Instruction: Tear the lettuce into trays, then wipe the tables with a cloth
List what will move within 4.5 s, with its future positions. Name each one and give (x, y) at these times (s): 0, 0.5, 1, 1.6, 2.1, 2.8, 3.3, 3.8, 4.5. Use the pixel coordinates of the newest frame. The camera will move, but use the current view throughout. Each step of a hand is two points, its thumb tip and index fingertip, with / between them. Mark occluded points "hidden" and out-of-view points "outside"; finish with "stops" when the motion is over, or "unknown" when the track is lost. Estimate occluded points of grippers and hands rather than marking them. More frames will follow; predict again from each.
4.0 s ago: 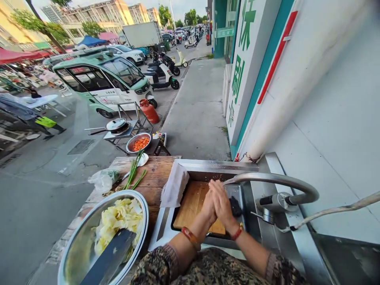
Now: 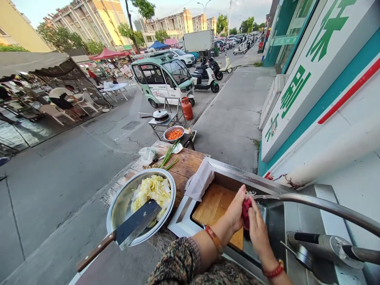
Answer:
red and grey cloth: (246, 211) (253, 207) (254, 204) (244, 197) (243, 207) (244, 212) (239, 219) (242, 217) (244, 212)
metal faucet lever handle: (295, 253) (295, 253) (295, 253) (295, 253) (295, 253) (295, 253) (294, 247) (305, 251) (317, 254)
left hand: (246, 193)/(248, 189) (254, 203)/(254, 196) (257, 205)/(259, 197) (234, 202)/(233, 194) (243, 220)/(243, 202) (245, 199)/(248, 196) (239, 203)/(241, 202) (241, 199)/(243, 204) (243, 198)/(245, 200)
right hand: (251, 211)/(250, 196) (255, 198)/(249, 190) (259, 195)/(253, 188) (262, 198)/(260, 191) (251, 205)/(254, 193) (268, 236)/(262, 230) (273, 238)/(264, 231) (275, 231)/(265, 224) (282, 226)/(277, 212)

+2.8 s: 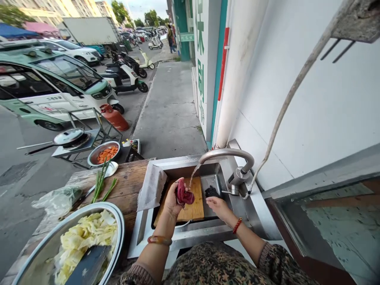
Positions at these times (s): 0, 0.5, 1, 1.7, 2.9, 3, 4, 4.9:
red and grey cloth: (184, 194) (182, 202) (184, 200) (186, 194) (187, 191) (187, 191) (188, 191) (194, 186)
left hand: (181, 184)/(184, 180) (177, 190)/(180, 188) (179, 186)/(182, 189) (181, 184)/(184, 184) (183, 182)/(185, 179) (183, 182)/(185, 179) (184, 182)/(186, 179) (194, 180)/(190, 174)
right hand: (207, 199)/(205, 198) (213, 197)/(209, 196) (213, 192)/(208, 191) (211, 186)/(207, 178) (208, 186)/(205, 186) (208, 187)/(204, 187) (209, 187)/(212, 173) (199, 178)/(189, 181)

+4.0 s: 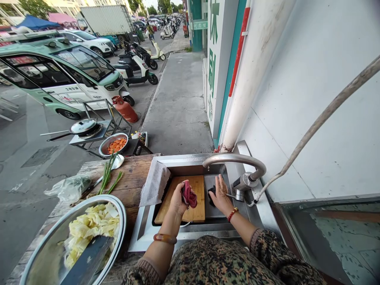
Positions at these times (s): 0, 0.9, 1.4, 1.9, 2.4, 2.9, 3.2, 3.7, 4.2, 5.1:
red and grey cloth: (189, 194) (196, 190) (203, 203) (200, 193) (193, 189) (180, 190) (180, 200) (178, 202) (172, 209) (159, 207)
left hand: (185, 184)/(188, 182) (196, 184)/(193, 177) (194, 202)/(207, 189) (198, 193)/(199, 191) (197, 196)/(191, 175) (173, 173)/(182, 157) (181, 178)/(181, 166) (172, 184)/(174, 184) (162, 194)/(170, 191) (149, 190)/(155, 188)
right hand: (212, 191)/(216, 177) (201, 183)/(191, 184) (194, 205)/(197, 201) unknown

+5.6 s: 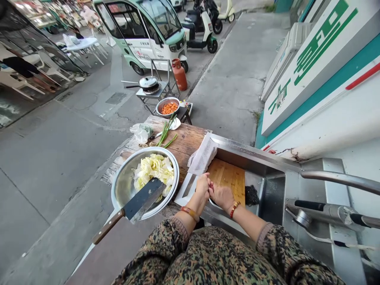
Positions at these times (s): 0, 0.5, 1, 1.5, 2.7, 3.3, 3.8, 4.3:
red and grey cloth: (210, 188) (205, 185) (206, 179) (225, 172) (236, 139) (230, 142) (232, 146) (232, 146)
left hand: (208, 172)/(210, 174) (206, 187)/(208, 180) (202, 185)/(207, 174) (213, 181)/(212, 178) (216, 144)/(224, 140) (205, 160)/(205, 151) (200, 164)/(197, 152) (195, 168)/(191, 158)
right hand: (210, 188)/(212, 189) (209, 187)/(206, 181) (218, 177)/(212, 177) (232, 164)/(225, 164) (250, 151)/(245, 151) (234, 151)/(234, 140) (201, 163)/(202, 153) (198, 173)/(198, 162)

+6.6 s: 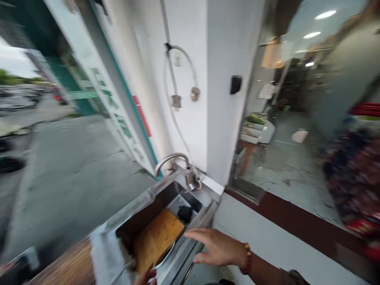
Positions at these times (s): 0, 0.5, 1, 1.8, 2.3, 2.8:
right hand: (194, 269)/(185, 238) (226, 249)/(219, 243) (228, 221)/(230, 227) (205, 255)/(203, 245) (266, 241)/(259, 228) outside

